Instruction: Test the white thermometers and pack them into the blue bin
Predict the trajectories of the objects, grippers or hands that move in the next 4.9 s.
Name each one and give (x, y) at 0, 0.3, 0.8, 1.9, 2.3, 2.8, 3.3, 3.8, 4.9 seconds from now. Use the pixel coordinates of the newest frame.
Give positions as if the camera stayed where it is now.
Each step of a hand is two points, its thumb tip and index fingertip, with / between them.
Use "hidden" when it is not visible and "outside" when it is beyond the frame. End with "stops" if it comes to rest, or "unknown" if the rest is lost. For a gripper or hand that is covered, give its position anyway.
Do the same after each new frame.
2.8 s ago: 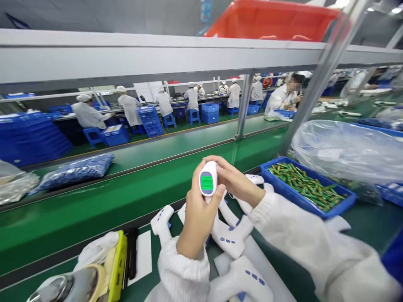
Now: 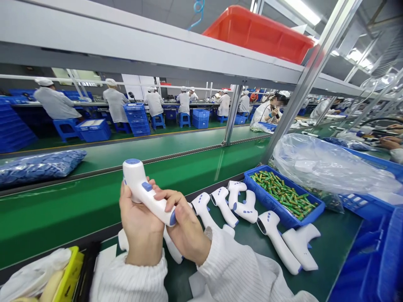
white infrared thermometer: (146, 190) (152, 189) (141, 190) (161, 174) (159, 186) (151, 184) (118, 191) stops
white infrared thermometer: (234, 191) (234, 191) (230, 191) (206, 164) (233, 182) (234, 192) stops
white infrared thermometer: (222, 205) (222, 205) (222, 205) (222, 205) (222, 205) (220, 205) (176, 175) (204, 188) (201, 190)
left hand: (130, 187)/(137, 178) (131, 185)/(127, 177) (128, 179)/(127, 172) (170, 179)/(156, 160) (157, 191)/(147, 187) (167, 188)/(163, 183) (192, 179)/(189, 172) (215, 196)/(203, 165) (213, 195)/(202, 167)
right hand: (176, 210)/(169, 212) (182, 195)/(184, 190) (225, 192)/(229, 183) (220, 161)/(217, 163) (231, 186)/(235, 177) (219, 204)/(219, 191) (199, 172)/(193, 169) (212, 169)/(204, 163) (209, 179)/(204, 164)

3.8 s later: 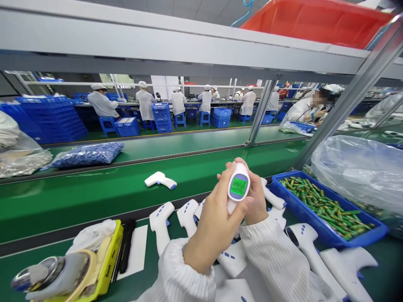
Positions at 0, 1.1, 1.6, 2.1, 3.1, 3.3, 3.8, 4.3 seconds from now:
white infrared thermometer: (237, 186) (237, 188) (208, 187) (178, 181) (189, 182) (190, 183) (189, 169) (80, 220)
white infrared thermometer: (277, 216) (277, 216) (277, 216) (277, 216) (292, 213) (276, 205) (224, 173) (217, 179)
left hand: (249, 196)/(236, 163) (247, 195)/(235, 165) (195, 170)/(196, 160) unknown
right hand: (243, 168)/(234, 162) (241, 179)/(234, 163) (212, 198)/(209, 176) (205, 203)/(198, 202) (304, 187)/(291, 186) (285, 177)/(279, 179) (241, 158)/(240, 153) (233, 162)/(230, 160)

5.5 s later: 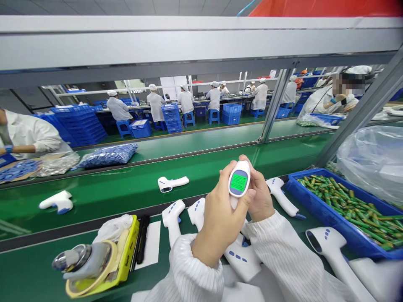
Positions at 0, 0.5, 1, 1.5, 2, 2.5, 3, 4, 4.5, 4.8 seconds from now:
white infrared thermometer: (238, 182) (236, 181) (227, 175) (187, 187) (181, 182) (179, 182) (185, 181) (189, 180) (149, 187) (149, 187)
white infrared thermometer: (242, 294) (242, 294) (242, 294) (242, 294) (242, 294) (234, 288) (326, 249) hidden hidden (302, 255)
white infrared thermometer: (242, 258) (242, 258) (242, 258) (242, 258) (242, 258) (242, 258) (242, 258) (215, 157) (188, 168) (196, 168)
left hand: (252, 189)/(238, 163) (249, 186)/(236, 162) (227, 176)/(218, 157) (182, 171)/(192, 168) (168, 171)/(171, 162) (166, 171)/(167, 165) (173, 172)/(171, 165) (193, 174)/(185, 171) (200, 165)/(187, 152) (211, 169)/(198, 152)
right hand: (247, 167)/(240, 159) (246, 175)/(240, 159) (233, 176)/(235, 154) (212, 214)/(198, 202) (211, 198)/(210, 184) (225, 291)/(207, 263) (277, 231)/(265, 221) (218, 158)/(225, 165) (203, 191)/(205, 195) outside/(228, 275)

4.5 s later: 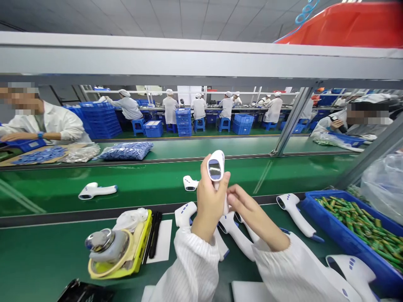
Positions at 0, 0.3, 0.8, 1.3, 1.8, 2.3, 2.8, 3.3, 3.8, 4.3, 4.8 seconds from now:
white infrared thermometer: (217, 172) (226, 173) (258, 190) (262, 190) (263, 191) (258, 189) (203, 179) (193, 178) (198, 176) (210, 178) (218, 180)
white infrared thermometer: (251, 229) (251, 229) (251, 229) (251, 229) (251, 229) (251, 229) (251, 229) (251, 229) (245, 211) (243, 187) (243, 177)
left hand: (225, 171)/(212, 157) (237, 176)/(223, 159) (274, 197)/(253, 162) (274, 199)/(258, 165) (274, 198)/(257, 168) (269, 195)/(251, 167) (193, 167)/(202, 164) unknown
right hand: (226, 196)/(226, 201) outside/(239, 287) (278, 169)/(264, 154) (263, 169)/(261, 169) (266, 176)/(259, 169) (265, 180)/(255, 167) (219, 204)/(207, 194) (221, 190)/(217, 194) (238, 213)/(240, 202) (239, 184)/(249, 170) (245, 172)/(257, 160)

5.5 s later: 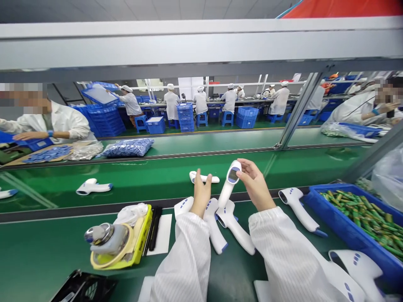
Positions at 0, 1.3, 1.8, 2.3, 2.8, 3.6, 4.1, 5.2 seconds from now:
white infrared thermometer: (203, 178) (108, 189) stops
white infrared thermometer: (230, 182) (254, 182) (251, 181) (244, 173) (190, 175) (196, 172) (208, 174) (203, 179)
white infrared thermometer: (234, 226) (234, 226) (234, 226) (234, 226) (234, 226) (229, 222) (234, 191) (232, 180)
left hand: (213, 172)/(206, 167) (270, 196)/(261, 166) (266, 190)/(252, 161) (244, 177)/(236, 156) unknown
right hand: (236, 170)/(238, 161) (264, 164)/(258, 161) (261, 171)/(253, 159) (247, 170)/(246, 155) (201, 202)/(194, 193) (221, 216)/(219, 197) (232, 186)/(235, 174) (237, 172)/(240, 158)

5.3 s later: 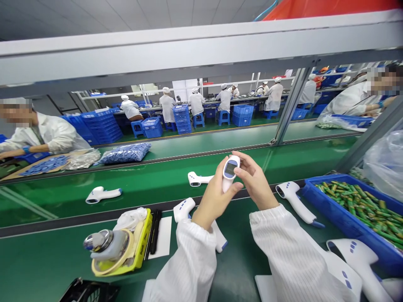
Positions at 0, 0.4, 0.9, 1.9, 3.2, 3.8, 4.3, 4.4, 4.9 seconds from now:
white infrared thermometer: (230, 172) (244, 174) (242, 180) (235, 176) (183, 175) (183, 173) (194, 173) (199, 173) (205, 164)
white infrared thermometer: (218, 235) (218, 235) (218, 235) (218, 235) (218, 235) (211, 222) (227, 168) (232, 166) (236, 167)
left hand: (236, 176)/(229, 159) (254, 183)/(244, 155) (255, 187)/(244, 156) (248, 180)/(233, 156) (171, 168)/(176, 160) (170, 166)/(171, 160) (182, 163)/(179, 157) (189, 163)/(184, 156) (215, 168)/(196, 148)
right hand: (233, 168)/(233, 153) (253, 157)/(243, 149) (249, 164)/(242, 159) (242, 171)/(238, 157) (205, 185)/(197, 178) (211, 210)/(208, 199) (238, 162)/(240, 154) (246, 159)/(249, 151) (251, 158)/(252, 152)

